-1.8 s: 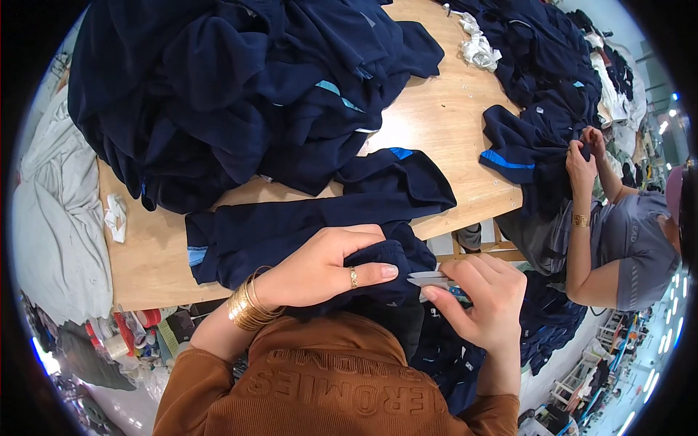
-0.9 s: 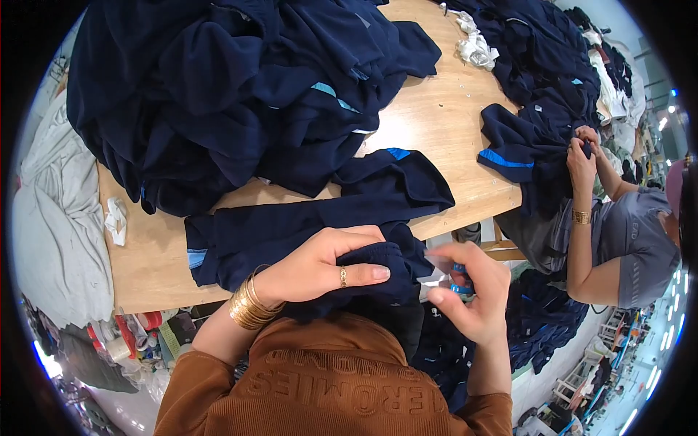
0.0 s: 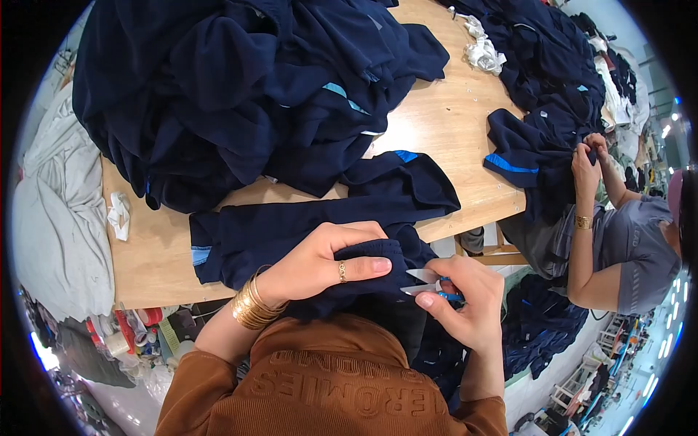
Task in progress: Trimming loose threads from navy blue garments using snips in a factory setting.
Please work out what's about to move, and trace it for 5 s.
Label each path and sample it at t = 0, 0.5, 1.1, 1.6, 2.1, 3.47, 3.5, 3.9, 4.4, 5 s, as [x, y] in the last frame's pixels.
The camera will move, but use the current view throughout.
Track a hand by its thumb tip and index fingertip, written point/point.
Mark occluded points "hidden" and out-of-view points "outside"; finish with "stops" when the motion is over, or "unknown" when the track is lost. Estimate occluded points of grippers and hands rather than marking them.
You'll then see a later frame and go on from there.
blue-handled thread snips: [440, 288] [437, 287] [437, 286] [438, 288] [442, 287] [467, 290] [466, 290] [447, 312] [453, 301] [447, 290]
left hand: [391, 267]/[391, 265] [393, 270]/[392, 265] [396, 270]/[392, 267] [397, 265]/[388, 267] [397, 264]/[384, 267] [389, 256]/[392, 255] [390, 257]/[392, 252] [388, 255]/[391, 250] [392, 262]/[384, 268] [398, 262]/[395, 263]
right hand: [412, 298]/[430, 273] [411, 295]/[433, 277] [413, 295]/[436, 278] [415, 294]/[439, 282] [419, 292]/[441, 278] [424, 291]/[427, 289] [430, 285]/[430, 284] [406, 308]/[406, 298] [412, 290]/[425, 277] [414, 288]/[423, 269]

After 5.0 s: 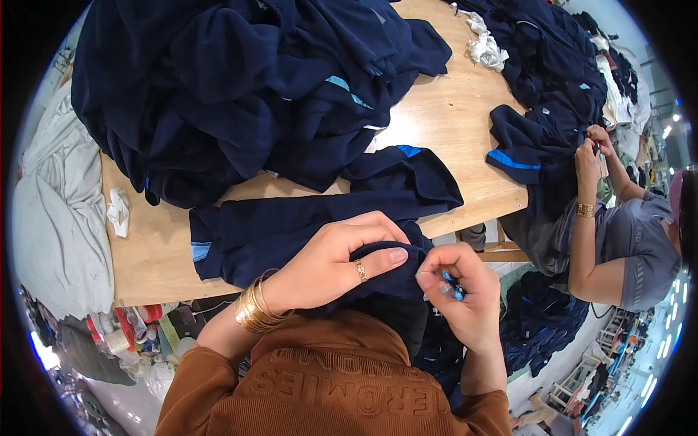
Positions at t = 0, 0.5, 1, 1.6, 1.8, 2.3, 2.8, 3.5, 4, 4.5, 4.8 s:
blue-handled thread snips: [452, 286] [463, 284] [458, 282] [437, 282] [480, 270] [465, 277] [456, 277] [446, 278] [444, 263] [453, 259] [452, 262]
left hand: [402, 257]/[398, 258] [407, 260]/[406, 248] [404, 256]/[404, 249] [405, 254]/[405, 246] [404, 254]/[404, 246] [400, 253]/[401, 247] [393, 251]/[400, 261] [398, 252]/[394, 267] [392, 251]/[395, 254] [390, 276]/[389, 254] [396, 278]/[397, 256]
right hand: [418, 283]/[427, 263] [425, 281]/[437, 261] [425, 272]/[432, 265] [413, 282]/[426, 261] [437, 268]/[449, 252] [426, 280]/[448, 256] [427, 282]/[448, 262] [423, 282]/[443, 267] [412, 279]/[415, 251] [420, 264]/[421, 260] [419, 266]/[420, 261]

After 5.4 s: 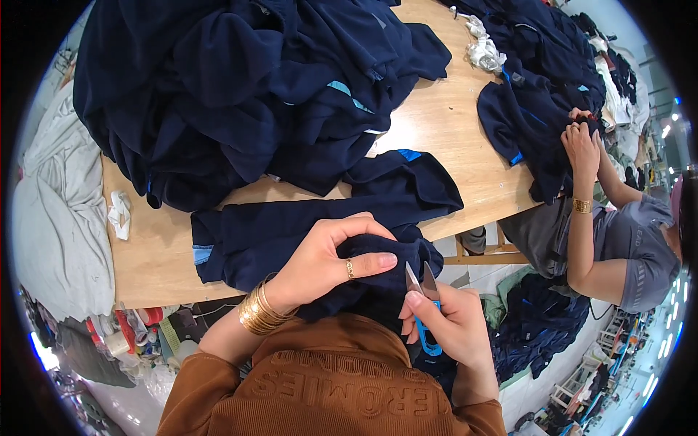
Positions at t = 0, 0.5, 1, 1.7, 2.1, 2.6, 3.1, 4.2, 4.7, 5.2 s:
blue-handled thread snips: [425, 304] [426, 301] [455, 282] [444, 277] [443, 278] [442, 279] [458, 272] [479, 273] [461, 288] [459, 297]
left hand: [394, 264]/[393, 252] [395, 264]/[393, 252] [395, 264]/[393, 250] [390, 266]/[395, 254] [390, 265]/[395, 254] [392, 266]/[397, 256] [396, 262]/[398, 259] [390, 256]/[396, 256] [384, 243]/[388, 250] [383, 255]/[381, 256]
right hand: [412, 295]/[407, 312] [410, 292]/[407, 311] [441, 269]/[428, 276] [415, 283]/[439, 264] [418, 282]/[440, 267] [421, 280]/[441, 268] [424, 269]/[447, 241] [453, 266]/[444, 266] [447, 274]/[434, 281] [442, 287]/[432, 298]

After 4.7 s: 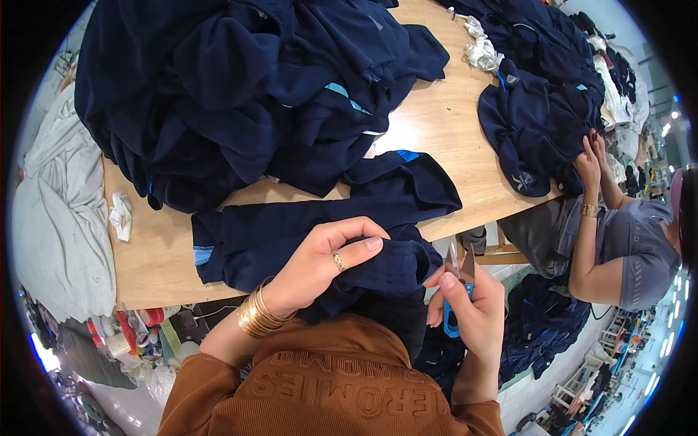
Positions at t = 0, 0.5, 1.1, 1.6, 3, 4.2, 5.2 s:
navy pants with blue trim: [338, 210] [337, 209] [323, 209] [328, 210] [338, 210] stops
blue-handled thread snips: [458, 288] [457, 297] [461, 294] [446, 300] [433, 286] [441, 281] [439, 286]
left hand: [381, 244]/[386, 250] [380, 255]/[378, 256] [391, 258]/[373, 248] [390, 251]/[377, 251] [398, 256]/[388, 256] [391, 247]/[389, 253] [391, 248]/[388, 251]
right hand: [444, 273]/[432, 281] [439, 287]/[430, 297] [445, 282]/[432, 287] [415, 293]/[416, 286] [409, 281]/[420, 272] [418, 292]/[442, 269] [418, 295]/[441, 277]

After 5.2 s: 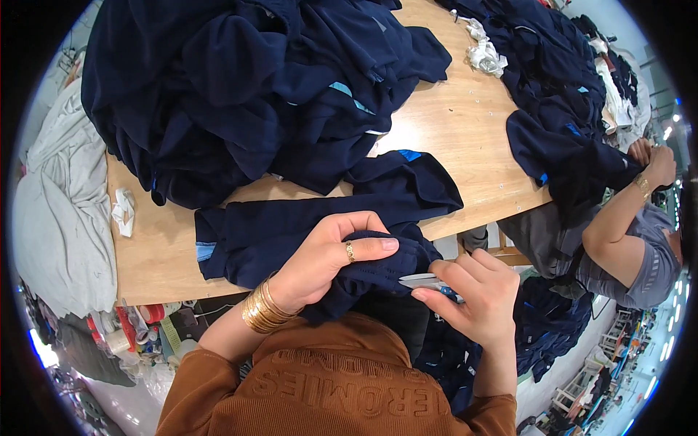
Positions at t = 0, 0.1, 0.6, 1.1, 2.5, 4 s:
blue-handled thread snips: [440, 283] [440, 283] [455, 304] [433, 308] [423, 285] [436, 284]
left hand: [392, 244]/[390, 248] [392, 245]/[389, 249] [383, 233]/[379, 246] [389, 236]/[383, 248] [393, 247]/[389, 250] [397, 269]/[404, 231]
right hand: [419, 292]/[442, 275] [418, 293]/[442, 271] [413, 306]/[407, 290] [400, 319]/[395, 306] [398, 281]/[405, 266] [417, 292]/[443, 278]

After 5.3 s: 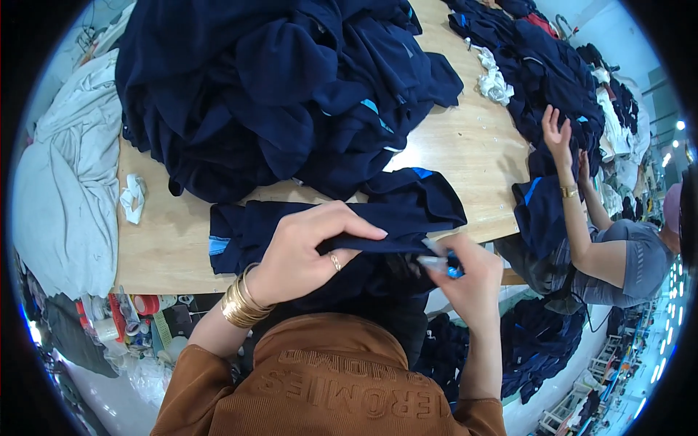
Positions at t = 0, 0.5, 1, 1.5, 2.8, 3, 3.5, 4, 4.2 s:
navy pants with blue trim: [351, 240] [342, 235] [358, 244] [377, 202] [325, 212] stops
blue-handled thread snips: [447, 265] [497, 296] [436, 267] [411, 271] [462, 259] [453, 266] [444, 271] [432, 275] [433, 275]
left hand: [358, 254]/[376, 237] [326, 280]/[328, 289] [385, 325]/[412, 304] [317, 188]/[309, 165] [373, 231]/[377, 220] [374, 227]/[378, 218] [375, 239]/[380, 219] [383, 246]/[381, 220] [384, 247]/[382, 222]
right hand: [438, 264]/[450, 252] [476, 261]/[485, 265] [424, 254]/[431, 236] [399, 261]/[402, 234] [418, 258]/[432, 236] [415, 269]/[437, 241] [419, 274]/[435, 260] [411, 277]/[429, 259] [412, 277]/[430, 260]

